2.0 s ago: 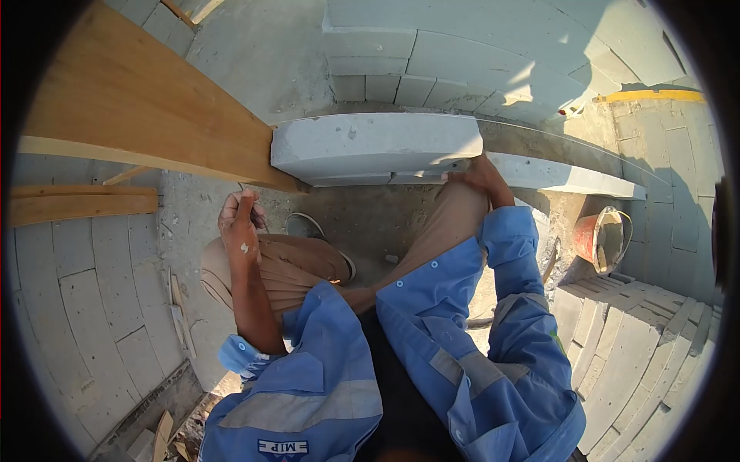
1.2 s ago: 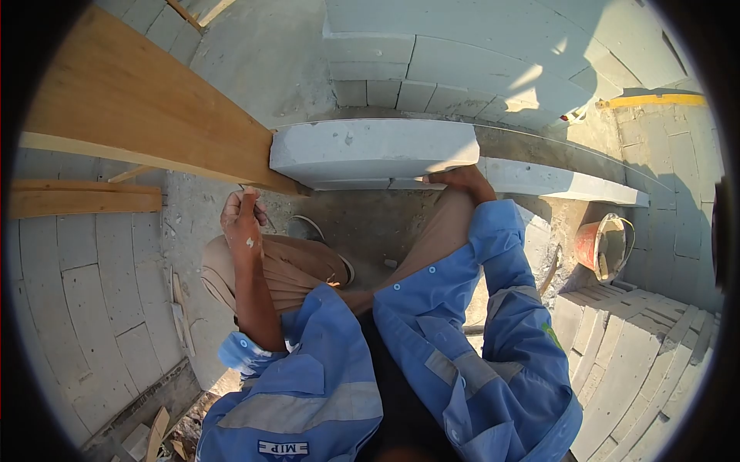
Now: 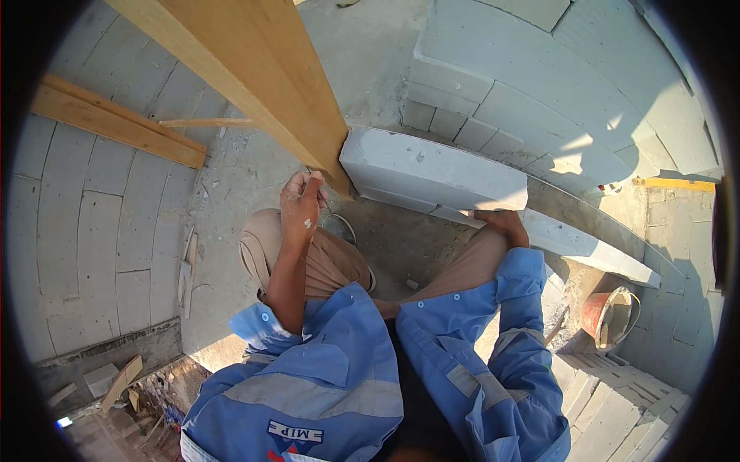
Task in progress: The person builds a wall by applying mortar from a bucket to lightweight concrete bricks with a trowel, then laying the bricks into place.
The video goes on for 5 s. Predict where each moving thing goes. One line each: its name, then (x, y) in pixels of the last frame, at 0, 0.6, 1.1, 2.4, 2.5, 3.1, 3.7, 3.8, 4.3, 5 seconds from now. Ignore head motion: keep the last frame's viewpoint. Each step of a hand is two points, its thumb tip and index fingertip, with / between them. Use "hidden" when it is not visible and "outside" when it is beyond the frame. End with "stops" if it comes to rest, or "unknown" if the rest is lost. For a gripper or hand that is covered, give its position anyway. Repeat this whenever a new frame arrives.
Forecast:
thin metal nail: (310, 172) (309, 172) hidden (307, 172) (307, 171) (311, 172) (312, 172) (311, 171) (313, 172) (355, 168)
left hand: (318, 173)/(319, 188) (317, 174)/(321, 188) (315, 175)/(319, 191) (316, 185)/(313, 195) (316, 182)/(313, 193) (320, 180)/(320, 198) (317, 177)/(322, 189) (316, 176)/(321, 189) (322, 176)/(326, 191) (324, 169)/(284, 141)
right hand: (472, 217)/(481, 195) (480, 236)/(494, 223) (359, 98)/(359, 95) (348, 114)/(347, 115) (343, 109)/(344, 113) (349, 172)/(350, 158) (328, 230)/(328, 211) (334, 226)/(333, 209) (343, 224)/(338, 211) (360, 168)/(355, 170)

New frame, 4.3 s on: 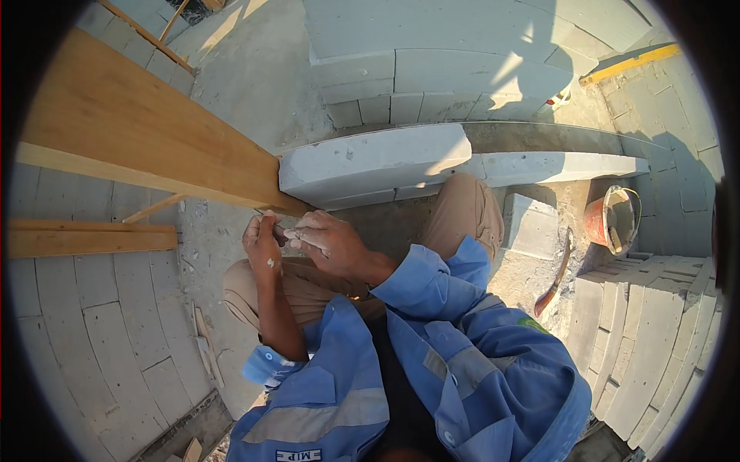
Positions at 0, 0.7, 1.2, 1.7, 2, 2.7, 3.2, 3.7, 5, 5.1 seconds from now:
thin metal nail: (259, 211) (290, 192) (271, 157) (269, 154) (268, 150) (266, 154) (267, 152) (266, 149) (266, 142) (264, 143)
left hand: (268, 212)/(278, 223) (265, 205)/(223, 196) (277, 194)/(246, 188) (271, 183)/(243, 190) (270, 180)/(244, 191) (268, 176)/(244, 188) (268, 176)/(246, 188) (268, 175)/(245, 187) (276, 185)/(253, 197) (276, 184)/(254, 196)
right hand: (301, 247)/(292, 237) (293, 191)/(293, 194) (274, 157)/(278, 167) (270, 153)/(273, 161) (266, 151)/(271, 150) (271, 161)/(262, 146) (270, 156)/(266, 142) (266, 156)/(263, 152) stops

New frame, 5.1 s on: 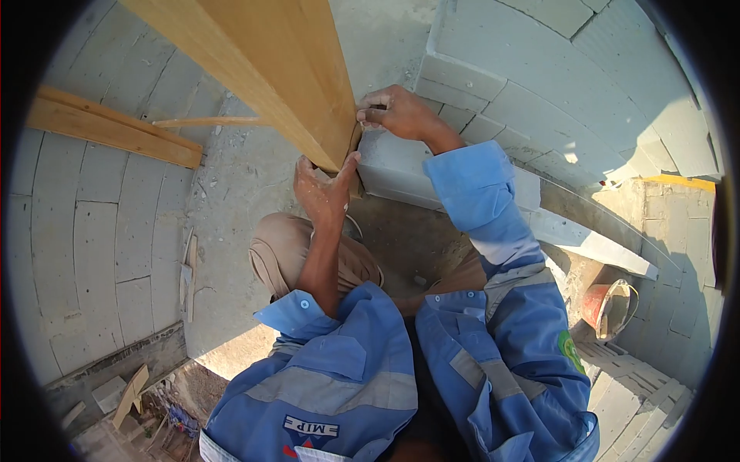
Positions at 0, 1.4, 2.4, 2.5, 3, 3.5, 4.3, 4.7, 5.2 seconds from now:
large grey lightweight concrete brick: (410, 165) (410, 165) (461, 179) (464, 179) (460, 173) (457, 167) (450, 175) (457, 179) (441, 205)
left hand: (359, 157)/(327, 156) (393, 252)/(354, 244) (391, 161)/(369, 186) (391, 163)/(369, 187) (394, 163)/(376, 188) (401, 158)/(387, 178) (399, 164)/(384, 186) (407, 166)/(382, 190) (448, 197)/(384, 227)
right hand: (360, 118)/(359, 117) (544, 248)/(538, 248) (524, 196)/(536, 206) (523, 196)/(535, 207) (521, 198)/(526, 204) (520, 204)/(517, 209) (518, 225)/(512, 239) (530, 190)/(509, 225) (507, 249)/(489, 255)

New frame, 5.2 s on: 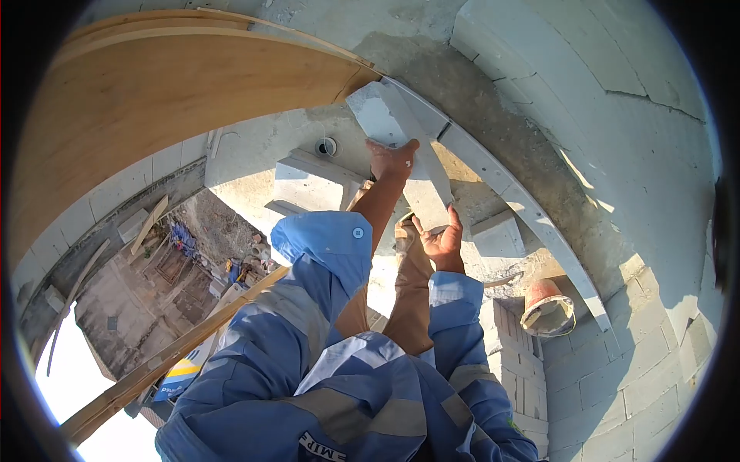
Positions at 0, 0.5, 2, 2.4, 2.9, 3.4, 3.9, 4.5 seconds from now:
large grey lightweight concrete brick: (402, 150) (361, 220) (294, 214) stops
mortar trowel with pale handle: (538, 316) (538, 316) (538, 316) (538, 316) (538, 316) (547, 314) (549, 312) (551, 327)
left hand: (417, 144)/(362, 144) (354, 218)/(332, 226) (366, 362)/(370, 339) (391, 384)/(389, 362) (457, 257)/(462, 235) (504, 213)/(509, 186) (459, 151)/(438, 122) (461, 152)/(440, 122)
right hand: (450, 205)/(437, 200) (428, 259)/(416, 262) (430, 339)/(431, 341) (437, 383)/(438, 383) (538, 318)/(534, 324) (538, 314)/(535, 318) (537, 315)/(538, 317) (536, 322)/(533, 323)

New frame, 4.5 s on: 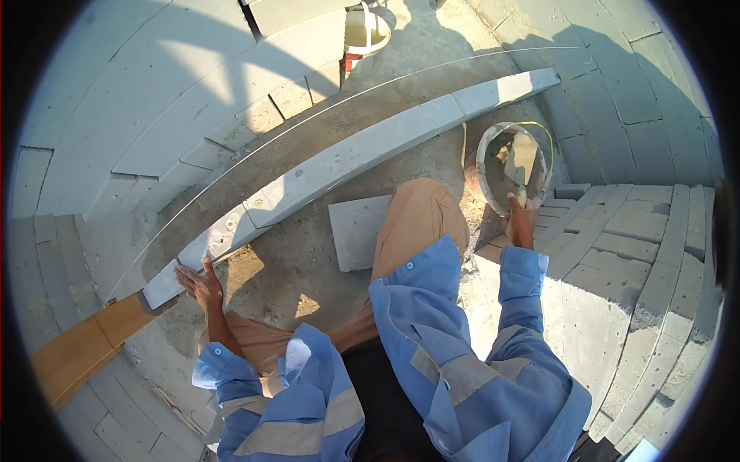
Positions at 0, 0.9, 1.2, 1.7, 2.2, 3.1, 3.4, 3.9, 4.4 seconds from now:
mortar trowel with pale handle: (520, 167) (191, 275) (162, 284) (272, 228) (523, 180) (509, 184) stops
left hand: (206, 259)/(179, 267) (153, 320)/(154, 317) (155, 323)/(157, 319) (154, 305)/(167, 306) (156, 289)/(163, 296) (173, 289)/(175, 304) (167, 287)/(180, 297) (163, 298)/(181, 301) (190, 295)/(186, 309)
right hand: (510, 195)/(512, 201) (213, 297)/(214, 290) (175, 305)/(180, 299) (297, 269)/(296, 259) (519, 220)/(516, 219) (407, 206)/(416, 184) (390, 218)/(406, 190) (365, 208)/(376, 180) (399, 236)/(414, 209)

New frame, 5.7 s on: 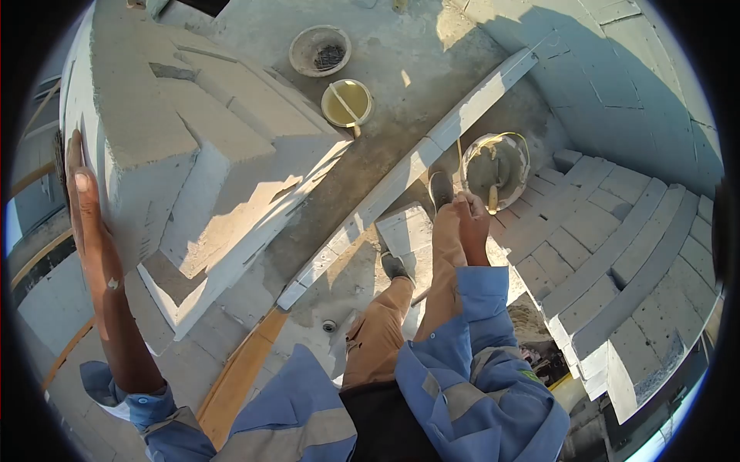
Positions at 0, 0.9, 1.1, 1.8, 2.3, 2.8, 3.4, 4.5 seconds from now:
cement-stained bucket of nails: (320, 52) (316, 47) (328, 32) (452, 258) (414, 306) (399, 289) stops
dark-handled hammer: hidden hidden hidden (417, 309) (417, 309) (417, 309) (425, 292) (397, 393)
left hand: (95, 186)/(75, 147) (117, 92)/(102, 119) (109, 102)/(98, 122) (129, 273)/(100, 261) (389, 385)/(378, 373) (399, 351)/(395, 341) (403, 270)/(401, 268) (313, 349)/(314, 346)
right hand: (458, 199)/(457, 197) (336, 60)/(338, 64) (348, 47)/(347, 52) (487, 289)/(485, 279) (439, 318)/(438, 316) (430, 289)/(424, 287) (435, 285)/(442, 288) (430, 371)/(431, 377)

